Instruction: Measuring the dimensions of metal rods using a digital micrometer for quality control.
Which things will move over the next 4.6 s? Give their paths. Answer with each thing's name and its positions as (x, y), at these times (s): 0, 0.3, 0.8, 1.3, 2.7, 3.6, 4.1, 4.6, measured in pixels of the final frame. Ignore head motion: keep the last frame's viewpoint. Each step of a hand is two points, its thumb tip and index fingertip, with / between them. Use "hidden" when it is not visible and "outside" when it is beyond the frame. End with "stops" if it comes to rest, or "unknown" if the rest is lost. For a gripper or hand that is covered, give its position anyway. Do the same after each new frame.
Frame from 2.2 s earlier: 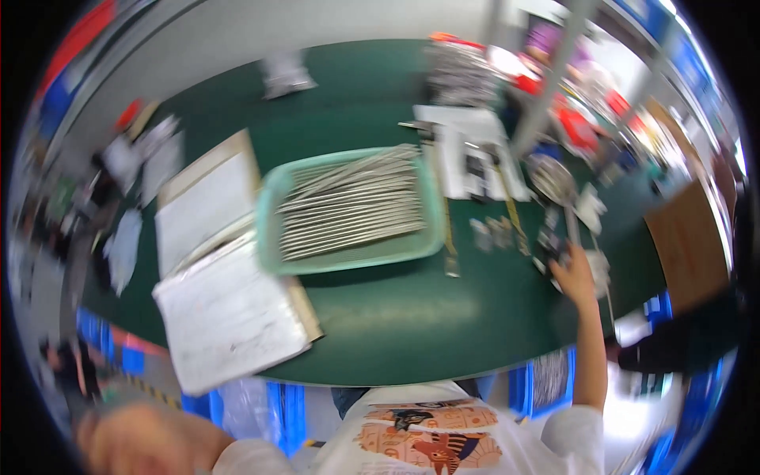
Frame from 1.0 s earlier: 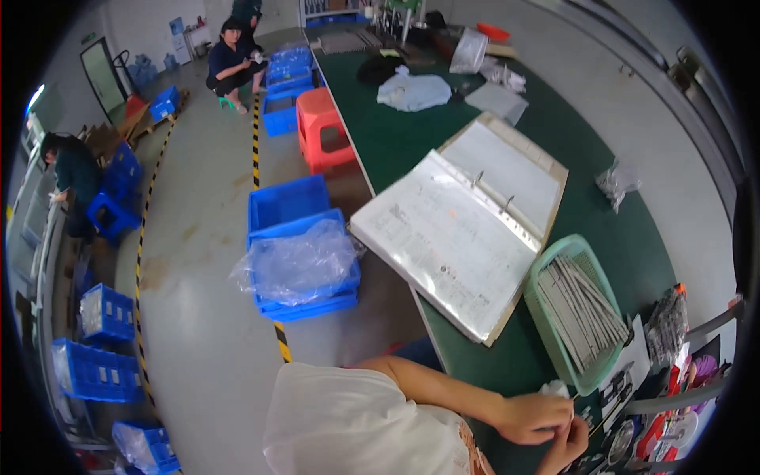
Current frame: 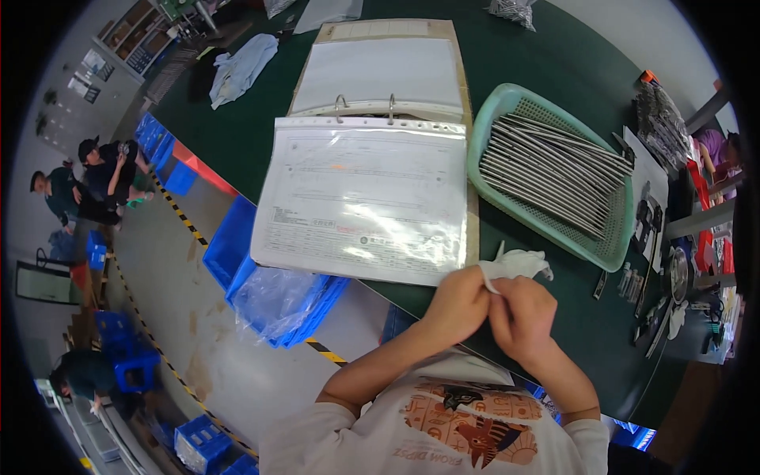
left hand: (491, 283)/(498, 275) (455, 248)/(481, 235) (514, 242)/(519, 235) (479, 191)/(530, 173) (557, 200)/(470, 135) (534, 214)/(516, 147) (527, 198)/(518, 149) (555, 173)/(556, 168)
right hand: (496, 296)/(496, 286) (486, 300)/(489, 290) (482, 335)/(484, 327) (478, 333)/(478, 327) (486, 309)/(497, 309) (487, 307)/(495, 305) (508, 305)/(517, 302) (644, 337)/(655, 333)

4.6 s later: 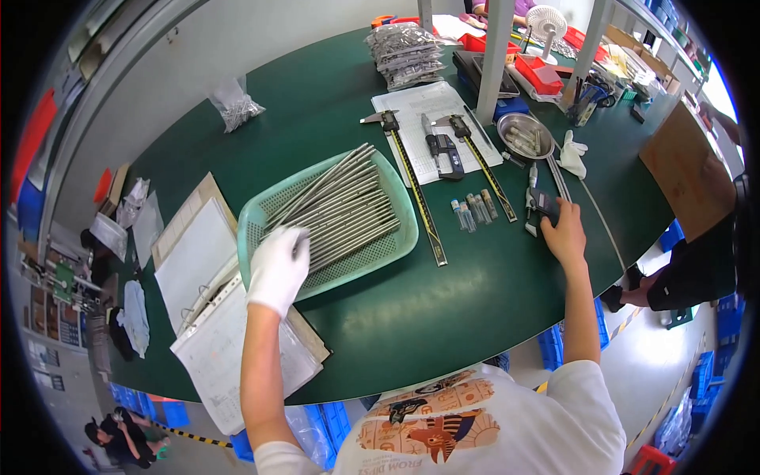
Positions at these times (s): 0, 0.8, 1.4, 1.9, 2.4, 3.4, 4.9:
grey digital micrometer: (540, 203) (553, 233) (548, 220) (571, 222) (457, 277) (453, 275) (458, 271)
long metal rod: hidden hidden hidden (285, 254) (334, 283) (344, 283) (370, 286)
left hand: (303, 241)/(304, 234) (314, 193)/(311, 197) (274, 248)/(279, 250) (283, 253)/(299, 249) (350, 286)/(346, 279) (367, 297)/(357, 295) (374, 277)/(399, 290)
right hand: (549, 216)/(557, 198) (560, 252)/(571, 230) (551, 224)/(559, 233) (579, 206)/(557, 204) (478, 228)/(441, 266) (486, 228)/(433, 258) (482, 226)/(436, 258)

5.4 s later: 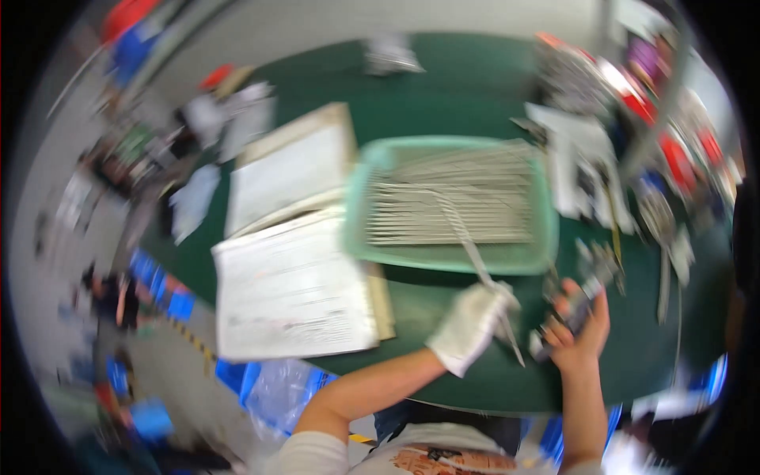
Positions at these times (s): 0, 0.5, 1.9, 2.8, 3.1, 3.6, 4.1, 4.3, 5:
grey digital micrometer: (575, 311) (582, 314) (592, 301) (587, 309) (588, 302) (593, 303) (591, 292) (598, 287) (600, 304)
long metal rod: (482, 271) (496, 268) stops
left hand: (504, 291)/(510, 309) (514, 277)/(516, 301) stops
right hand: (606, 284)/(569, 282) (616, 279)/(587, 274) (615, 269)/(579, 255) (615, 271)/(590, 270) (613, 271)/(583, 264) (617, 274)/(589, 272) (617, 272)/(591, 254) (622, 272)/(599, 249) (624, 266)/(595, 271)

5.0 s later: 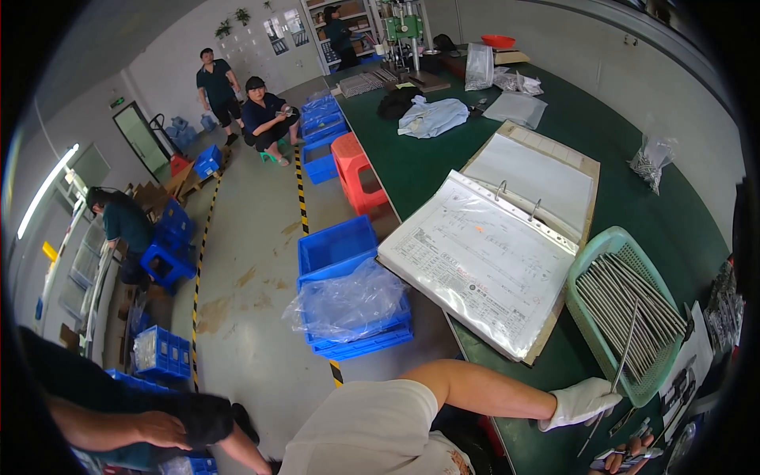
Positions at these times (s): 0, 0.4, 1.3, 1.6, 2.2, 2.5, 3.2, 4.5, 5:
grey digital micrometer: (629, 461) (628, 460) (617, 448) (616, 447) (612, 445) (613, 445) (621, 437) stops
long metal rod: (616, 381) (616, 382) (605, 369) (605, 369) (605, 371) (606, 371) (608, 362) stops
left hand: (620, 396)/(602, 412) (620, 396)/(602, 413) (615, 375)/(599, 392) unknown
right hand: (658, 450)/(648, 437) (655, 455)/(646, 440) (643, 451)/(634, 422) (643, 448)/(632, 419) (645, 443)/(623, 415) (641, 447)/(625, 415) (611, 457)/(633, 412) (614, 460)/(631, 416) (618, 455)/(634, 415)

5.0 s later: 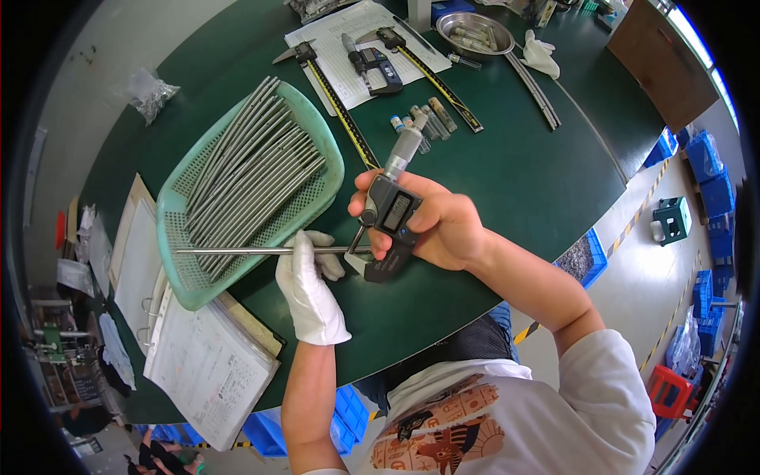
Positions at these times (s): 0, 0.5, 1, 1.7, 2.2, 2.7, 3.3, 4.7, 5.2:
grey digital micrometer: (391, 207) (405, 203) (407, 205) (389, 211) (403, 206) (410, 203) (391, 208) (409, 206) (389, 209)
right hand: (419, 215)/(360, 183) (421, 147)/(377, 190) (417, 152)/(368, 192) (420, 235)/(354, 188) (417, 148)/(373, 192) (421, 145)/(376, 188) (420, 233)/(358, 182) (424, 145)/(374, 191) (419, 231)/(356, 187)

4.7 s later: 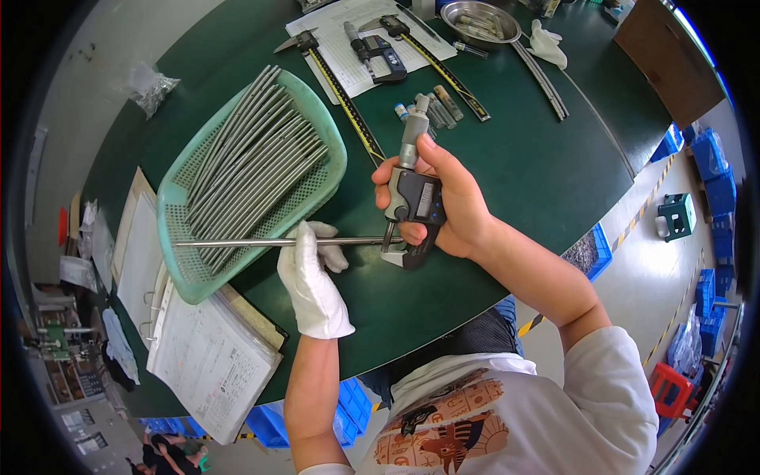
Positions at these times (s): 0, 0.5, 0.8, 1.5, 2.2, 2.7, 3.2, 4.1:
grey digital micrometer: (414, 196) (393, 200) (394, 198) (412, 195) (393, 194) (410, 196) (415, 193) (392, 196)
right hand: (429, 134)/(377, 181) (424, 222)/(360, 176) (414, 204)/(365, 174) (428, 136)/(378, 178) (421, 221)/(365, 166) (424, 140)/(374, 176) (429, 135)/(379, 175) (421, 218)/(359, 167)

